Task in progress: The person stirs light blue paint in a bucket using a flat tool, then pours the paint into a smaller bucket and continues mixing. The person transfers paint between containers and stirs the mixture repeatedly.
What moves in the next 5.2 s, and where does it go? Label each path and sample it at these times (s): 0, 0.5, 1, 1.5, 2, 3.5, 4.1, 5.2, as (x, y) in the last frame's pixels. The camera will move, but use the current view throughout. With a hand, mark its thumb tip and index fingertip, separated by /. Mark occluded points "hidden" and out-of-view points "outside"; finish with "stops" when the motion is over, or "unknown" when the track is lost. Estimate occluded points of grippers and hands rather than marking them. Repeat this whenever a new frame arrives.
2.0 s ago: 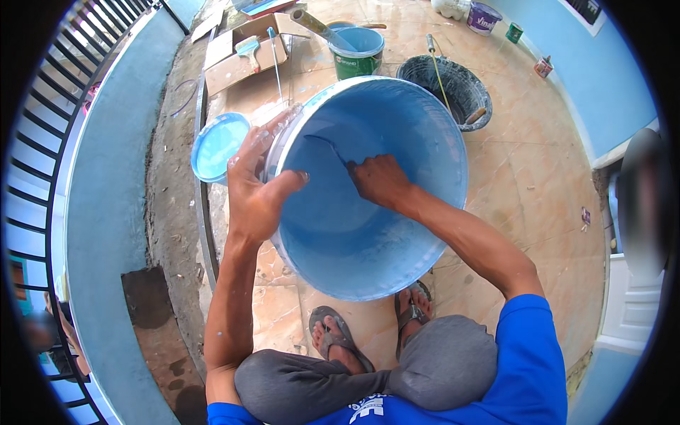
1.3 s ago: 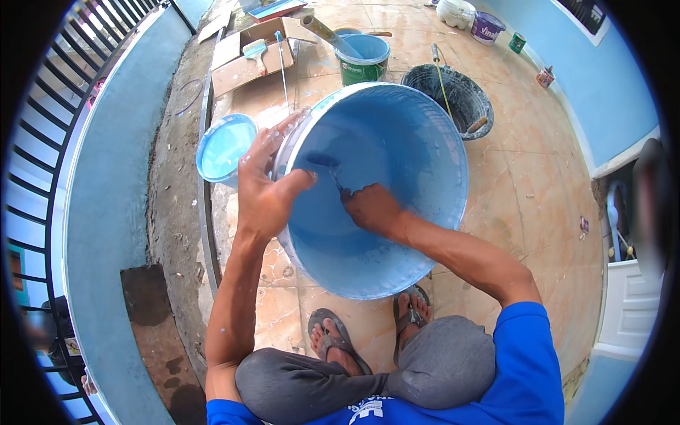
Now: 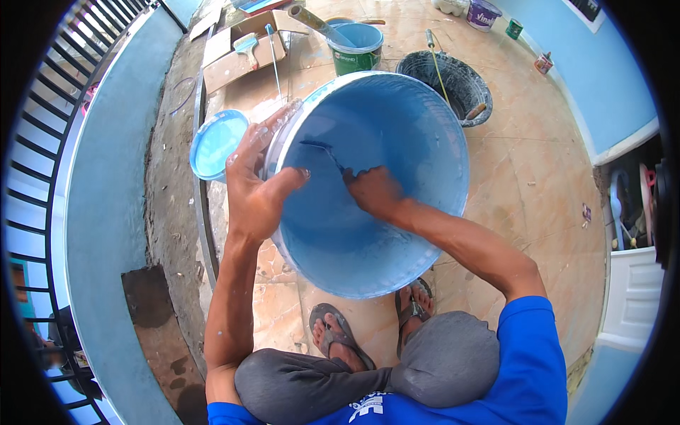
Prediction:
blue flat-headed stirring brush: (336, 163) (332, 167) (333, 162) (335, 164) (328, 168) (331, 157) (340, 149) (347, 146)
right hand: (355, 189)/(349, 175) (355, 188)/(351, 178) (353, 185)/(348, 172) (349, 187)/(347, 177) (341, 182)/(341, 182) (344, 174)/(342, 174) (357, 162)/(355, 160) (359, 163)/(360, 162)

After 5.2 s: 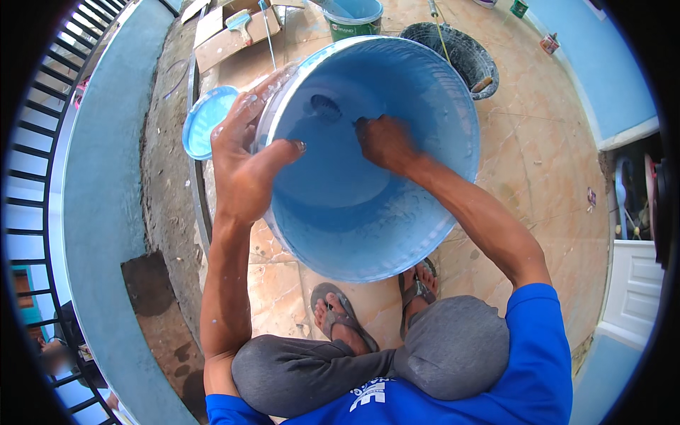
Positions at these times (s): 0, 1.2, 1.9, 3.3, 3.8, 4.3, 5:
large white paint bucket: (369, 159) (360, 160) (366, 159) (299, 178) (312, 154) (330, 147) (324, 154)
blue flat-headed stirring brush: (346, 118) (322, 137) (334, 172) (302, 208) (320, 133) (349, 170) (336, 147)
left hand: (294, 149)/(287, 81) (282, 147)/(276, 81) (290, 147)/(283, 82) (244, 255)/(203, 207) (251, 228)/(210, 181) (272, 214)/(234, 189) (210, 159)/(174, 117)
right hand: (359, 135)/(360, 134) (355, 149)/(347, 146) (354, 198)/(353, 196) (303, 213)/(310, 211) (340, 137)/(342, 139) (368, 183)/(373, 181) (355, 147)/(363, 144)

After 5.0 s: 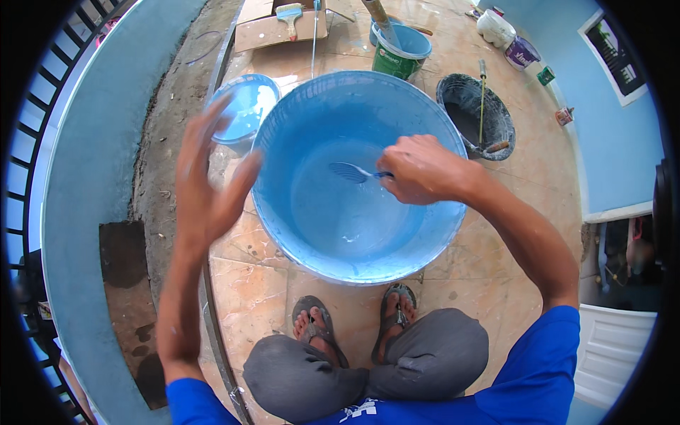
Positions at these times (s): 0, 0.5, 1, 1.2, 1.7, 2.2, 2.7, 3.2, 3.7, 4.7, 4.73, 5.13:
large white paint bucket: (358, 178) (353, 182) (343, 183) (351, 170) (368, 179) (376, 194) (373, 203) (370, 201) stops
blue flat-headed stirring brush: (371, 175) (371, 193) (384, 171) (397, 127) (393, 147) (374, 134) (347, 152) (348, 154) (334, 142) (345, 163) (343, 163) (364, 163)
left hand: (258, 155)/(231, 94) (413, 130)/(410, 122) (388, 107)/(375, 99) (365, 75)/(345, 69) (352, 82)/(318, 78) (368, 109)/(307, 100) (371, 123)/(305, 112) (362, 116)/(306, 110) (363, 107)/(298, 109) (361, 99)/(302, 108) (363, 99)/(303, 108) (368, 103)/(308, 113)
right hand: (390, 181)/(396, 179) (396, 214)/(400, 205) (406, 189)/(407, 188) (417, 148)/(417, 153) (410, 164)/(412, 167) (383, 164)/(383, 161) (352, 180)/(352, 165) (359, 180)/(359, 171) (345, 175)/(343, 157) (358, 187)/(359, 180) (358, 186)/(359, 180) (358, 196)/(360, 198)

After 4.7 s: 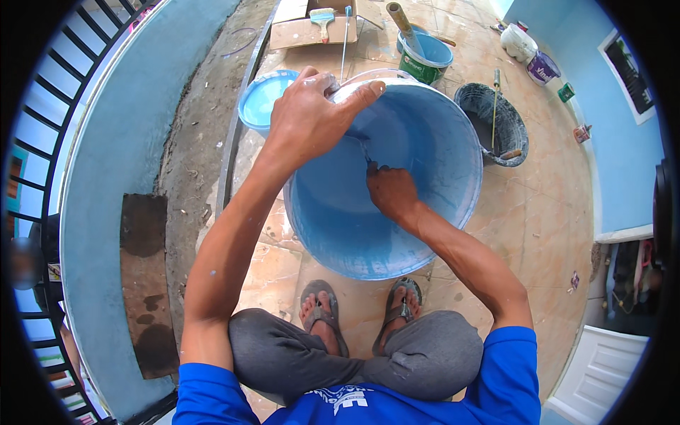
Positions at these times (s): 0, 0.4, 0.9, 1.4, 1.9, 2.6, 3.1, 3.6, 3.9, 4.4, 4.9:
blue flat-headed stirring brush: (367, 155) (385, 157) (343, 177) (374, 145) (385, 167) (369, 143) (386, 167) (356, 169) (383, 123) (362, 185) (373, 130)
left hand: (382, 90)/(334, 98) (386, 94)/(338, 102) (381, 102)/(336, 99) (383, 93)/(334, 98) (389, 97)/(337, 96) (393, 97)/(341, 97) (399, 99)/(346, 98) (385, 88)/(335, 92) (380, 84)/(332, 98) (385, 91)/(335, 98) (392, 93)/(342, 95)
right hand: (378, 177)/(379, 172) (378, 186)/(379, 189) (349, 178)/(345, 187) (378, 150)/(371, 149) (384, 190)/(383, 193) (375, 151)/(370, 152) (383, 191)/(387, 192) (358, 168)/(356, 173) (389, 149)/(390, 151) (361, 188)/(362, 191) (374, 143)/(374, 145)

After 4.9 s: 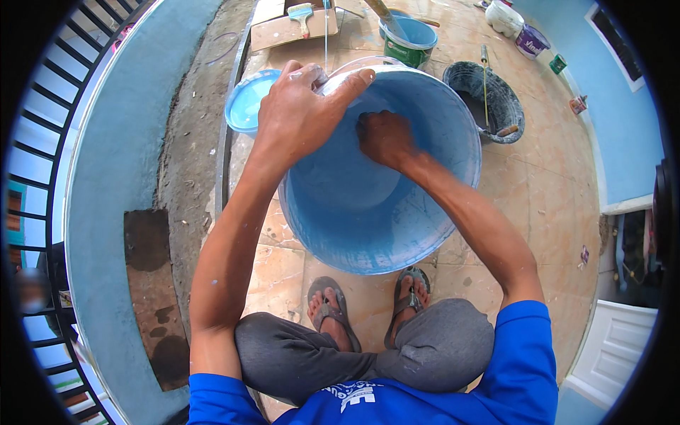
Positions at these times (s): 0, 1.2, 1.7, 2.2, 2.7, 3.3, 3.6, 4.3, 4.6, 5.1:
large white paint bucket: (378, 169) (369, 168) (359, 134) (379, 113) (385, 129) stops
blue flat-headed stirring brush: (360, 120) (385, 114) (357, 178) (371, 124) (375, 183) (387, 176) (386, 186) (282, 118) (300, 115) (307, 127)
left hand: (370, 80)/(321, 88) (344, 98)/(324, 91) (311, 87)/(297, 89) (318, 110)/(311, 106) (327, 125)/(320, 121) (219, 234)/(219, 241) (197, 215)/(198, 220) (224, 102)/(226, 108) (243, 95)/(247, 103) (252, 93)/(251, 101)
right hand: (362, 133)/(363, 136) (391, 138)/(393, 140) (360, 181)/(360, 181) (394, 141)/(395, 138) (396, 192)/(398, 196) (392, 187)/(402, 198) (395, 206)/(398, 214) (268, 132)/(278, 147) (289, 127)/(298, 133) (292, 135)/(292, 148)

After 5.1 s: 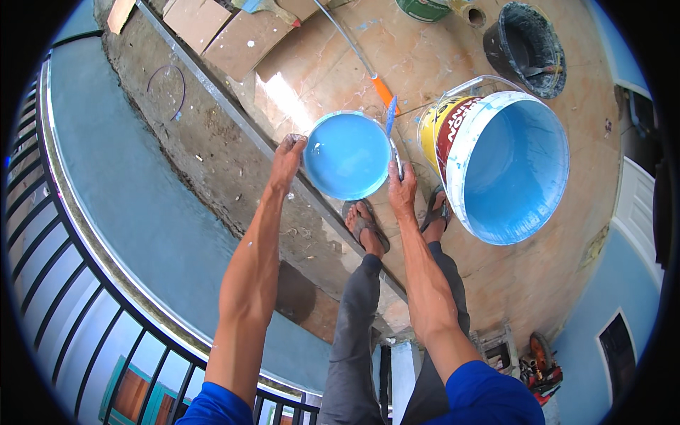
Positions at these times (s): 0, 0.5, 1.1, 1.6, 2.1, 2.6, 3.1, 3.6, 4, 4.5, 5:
blue flat-headed stirring brush: (392, 140) (381, 156) (447, 261) (485, 284) (498, 310) (523, 298) (537, 283) (546, 276) (552, 274) (553, 270) (553, 265)
small tub of light blue paint: (346, 155) (342, 174) (397, 271) (449, 293) (464, 317) (498, 313) (512, 306) (520, 301) (524, 303) (521, 306) (518, 308)
left hand: (303, 138)/(307, 143) (292, 161)/(296, 162) (331, 253)/(334, 251) (398, 278)/(394, 276) (408, 314)/(404, 301) (445, 305)/(433, 302) (469, 288)/(455, 286) (475, 280)/(462, 252) (480, 278)/(470, 249) (474, 278)/(463, 250) (467, 270)/(457, 248)
right hand: (391, 162)/(392, 167) (385, 180)/(389, 184) (438, 283)/(434, 288) (473, 303)/(468, 307) (484, 328)/(477, 332) (516, 318)/(507, 320) (528, 305)/(519, 313) (536, 298)/(527, 306) (543, 296)/(531, 306) stops

